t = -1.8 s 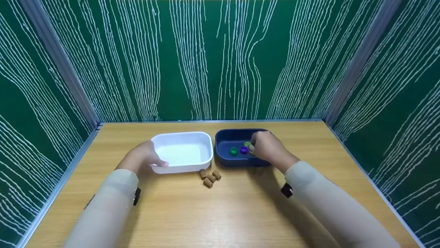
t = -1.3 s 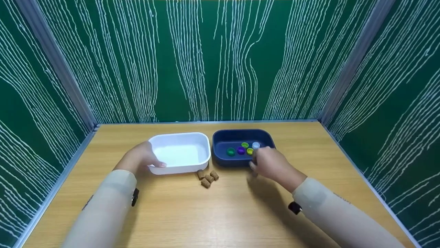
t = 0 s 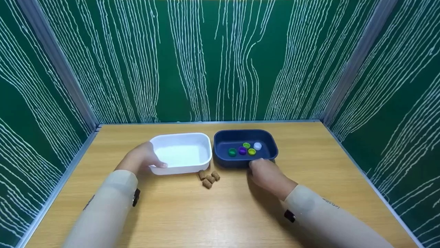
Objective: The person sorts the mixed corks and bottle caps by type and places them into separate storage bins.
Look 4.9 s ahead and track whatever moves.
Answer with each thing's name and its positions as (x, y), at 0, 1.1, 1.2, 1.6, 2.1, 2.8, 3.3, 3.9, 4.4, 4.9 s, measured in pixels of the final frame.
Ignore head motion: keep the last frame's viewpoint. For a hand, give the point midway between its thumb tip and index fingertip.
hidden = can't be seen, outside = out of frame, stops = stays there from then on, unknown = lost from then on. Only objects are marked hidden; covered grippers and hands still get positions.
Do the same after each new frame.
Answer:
brown cork: hidden (230, 164) (225, 162) (208, 156) (193, 154) (195, 161) stops
right hand: (261, 171) (235, 167) (231, 165) (214, 155) (201, 152) (203, 155) (214, 162) (220, 171) stops

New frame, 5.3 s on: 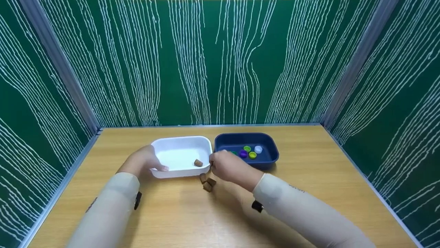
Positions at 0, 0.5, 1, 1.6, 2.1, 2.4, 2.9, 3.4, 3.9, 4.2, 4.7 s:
brown cork: (212, 164) (206, 152) (197, 149) (199, 153) (201, 156) stops
brown cork: (211, 182) (211, 182) (211, 182) (211, 182) (211, 182) (211, 182) (211, 181) (211, 181) (211, 180) (212, 178) (209, 162)
right hand: (218, 165) (213, 150) (205, 148) (205, 153) (208, 155) (215, 161) (218, 172) (220, 179) (221, 182) (220, 179) (215, 164)

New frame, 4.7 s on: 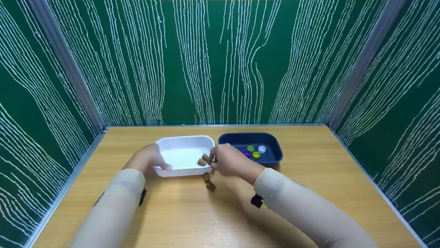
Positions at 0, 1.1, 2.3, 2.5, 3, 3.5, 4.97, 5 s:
brown cork: (212, 161) (193, 161) hidden hidden hidden hidden hidden hidden
brown cork: (210, 186) (210, 186) (210, 186) (210, 185) (209, 184) (207, 172) (198, 153) (198, 154)
right hand: (218, 164) (201, 160) (213, 172) (215, 180) (216, 186) (212, 175) (206, 149) (206, 149)

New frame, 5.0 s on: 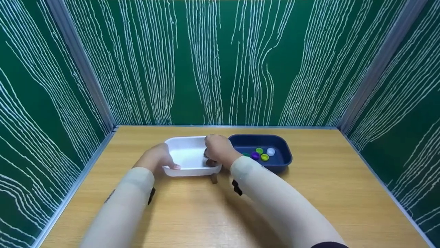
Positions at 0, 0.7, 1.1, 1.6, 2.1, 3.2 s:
right hand: (215, 150) (219, 168) (220, 177) stops

